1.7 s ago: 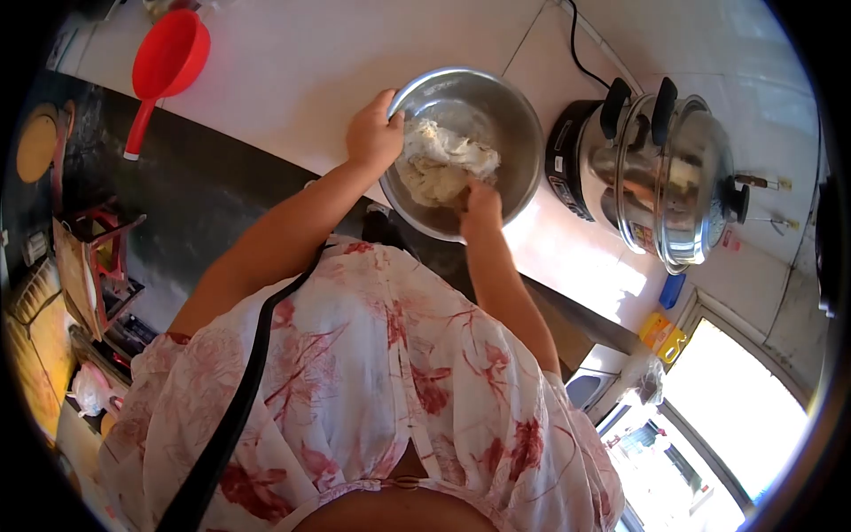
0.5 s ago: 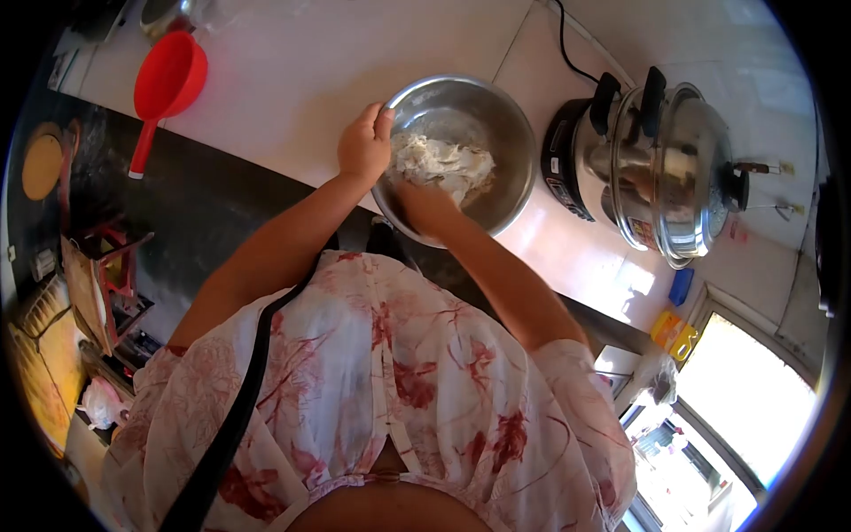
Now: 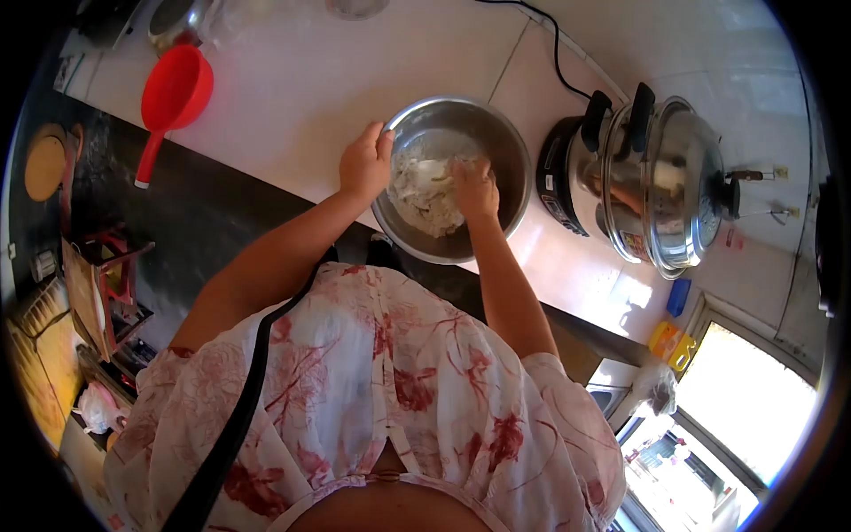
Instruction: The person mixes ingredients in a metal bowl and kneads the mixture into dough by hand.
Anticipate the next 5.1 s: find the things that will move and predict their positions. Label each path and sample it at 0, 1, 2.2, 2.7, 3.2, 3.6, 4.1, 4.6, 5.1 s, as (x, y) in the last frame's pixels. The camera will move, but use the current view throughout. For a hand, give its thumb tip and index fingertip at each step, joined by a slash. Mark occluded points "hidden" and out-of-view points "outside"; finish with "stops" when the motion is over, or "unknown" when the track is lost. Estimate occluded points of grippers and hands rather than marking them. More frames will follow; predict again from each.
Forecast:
lump of dough: (431, 190) (428, 167) (431, 178) (424, 184) (429, 198) (429, 184) (427, 187) (426, 197) (433, 177)
left hand: (392, 133)/(385, 127) (391, 130)/(386, 127) (404, 130)/(399, 122) (403, 126)/(398, 122) (413, 128)/(404, 125) (414, 131)/(408, 127) (414, 122)/(406, 119) (412, 128)/(404, 125) (416, 124)/(409, 120)
right hand: (449, 172)/(468, 157) (416, 228)/(423, 217) (406, 142)/(421, 141) (411, 142)/(425, 140) (410, 183)/(419, 173) (412, 148)/(419, 153) (416, 133)/(422, 139) (403, 177)/(412, 177) (412, 140)/(417, 146)

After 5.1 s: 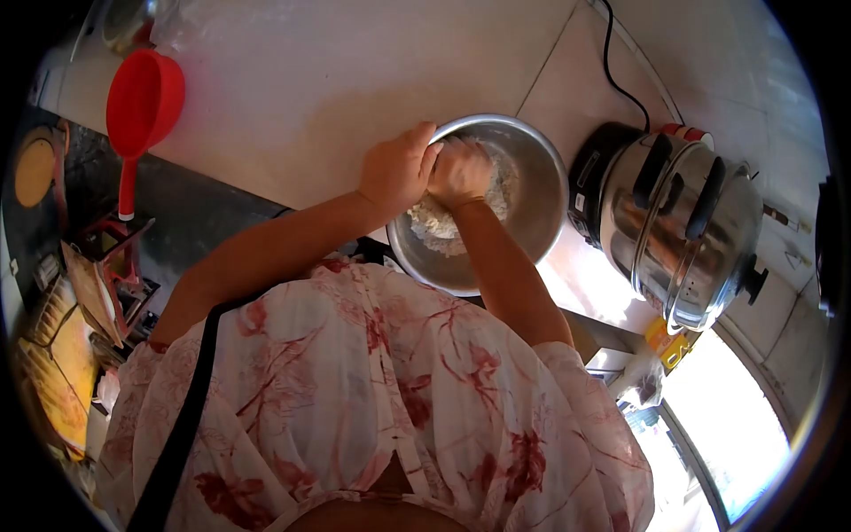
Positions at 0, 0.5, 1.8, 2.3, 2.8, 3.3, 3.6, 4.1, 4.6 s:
lump of dough: (455, 197) (439, 207) (454, 195) (453, 220) (463, 197) (460, 193) (447, 191) (459, 218) (449, 194)
right hand: (432, 150)/(438, 157) (441, 156)/(445, 165) (442, 142)/(447, 149) (428, 199)/(437, 202) (431, 160)/(440, 164) (435, 147)/(444, 155) (450, 154)/(453, 162) (431, 211)/(435, 203) (455, 161)/(464, 142)

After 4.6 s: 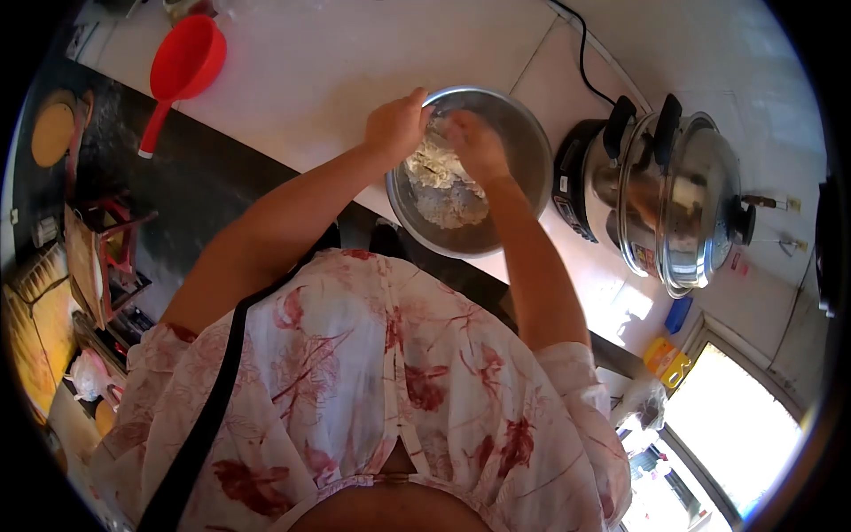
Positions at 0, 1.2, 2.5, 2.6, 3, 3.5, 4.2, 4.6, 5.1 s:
lump of dough: (441, 160) (451, 181) (467, 138) (450, 154) (462, 142) (457, 164) (463, 143) stops
right hand: (447, 125)/(456, 117) (449, 119)/(450, 111) (457, 130)/(477, 112) (431, 142)/(442, 113) (456, 140)/(454, 103) (469, 152)/(484, 131) (455, 213)/(466, 193) (424, 208)/(423, 177) (444, 216)/(425, 204)

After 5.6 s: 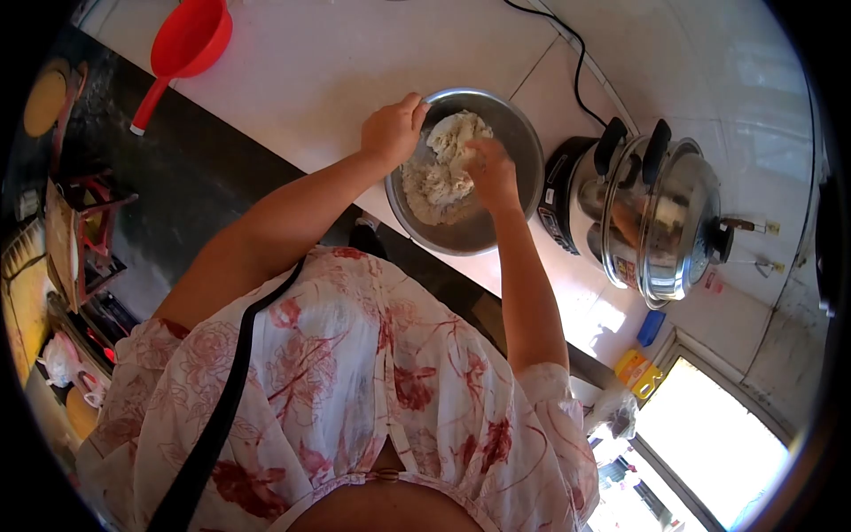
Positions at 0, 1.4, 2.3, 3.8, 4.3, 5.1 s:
lump of dough: (455, 157) (433, 177) (433, 189) (440, 175) (435, 177) (434, 184)
right hand: (465, 168)/(464, 146) (438, 129)/(449, 138) (422, 185)/(437, 179) (476, 138)/(479, 139) (452, 137)/(456, 135) (438, 127)/(449, 140)

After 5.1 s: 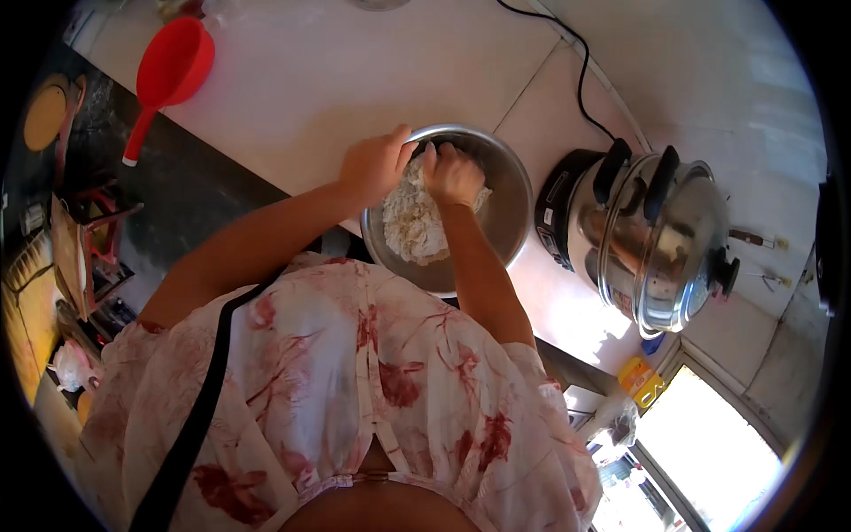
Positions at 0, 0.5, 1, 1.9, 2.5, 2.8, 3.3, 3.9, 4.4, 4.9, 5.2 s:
lump of dough: (425, 209) (429, 224) (426, 209) (419, 220) (426, 213) (425, 209) (416, 220) (424, 210) (421, 217) (449, 179) (451, 181)
right hand: (429, 148)/(442, 161) (414, 207)/(428, 208) (426, 164)/(440, 171) (420, 209)/(434, 204) (428, 180)/(439, 187) (435, 171)/(442, 176) (414, 216)/(424, 219) (440, 191)/(448, 186) (424, 245)/(441, 207) (449, 241)/(456, 206) (444, 235)/(438, 218)

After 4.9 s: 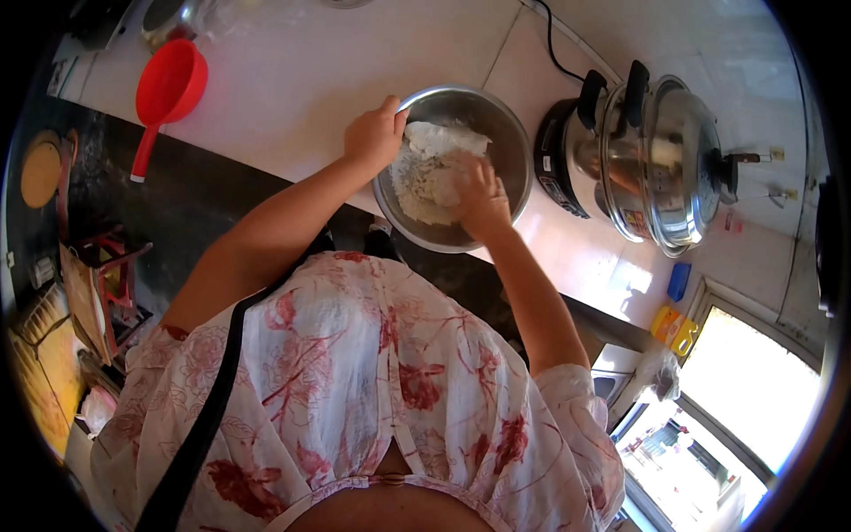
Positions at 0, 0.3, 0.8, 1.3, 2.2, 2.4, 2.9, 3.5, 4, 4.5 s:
lump of dough: (444, 142) (446, 143) (441, 141) (437, 153) (438, 167) (435, 168) (427, 172) (433, 179) stops
right hand: (456, 202)/(456, 165) (449, 196)/(442, 181) (466, 139)/(467, 129) (467, 137)/(470, 133) (442, 140)/(455, 116) (431, 139)/(440, 124) (433, 130)/(439, 116) (427, 146)/(437, 144) (441, 130)/(445, 139) (441, 123)/(444, 136)

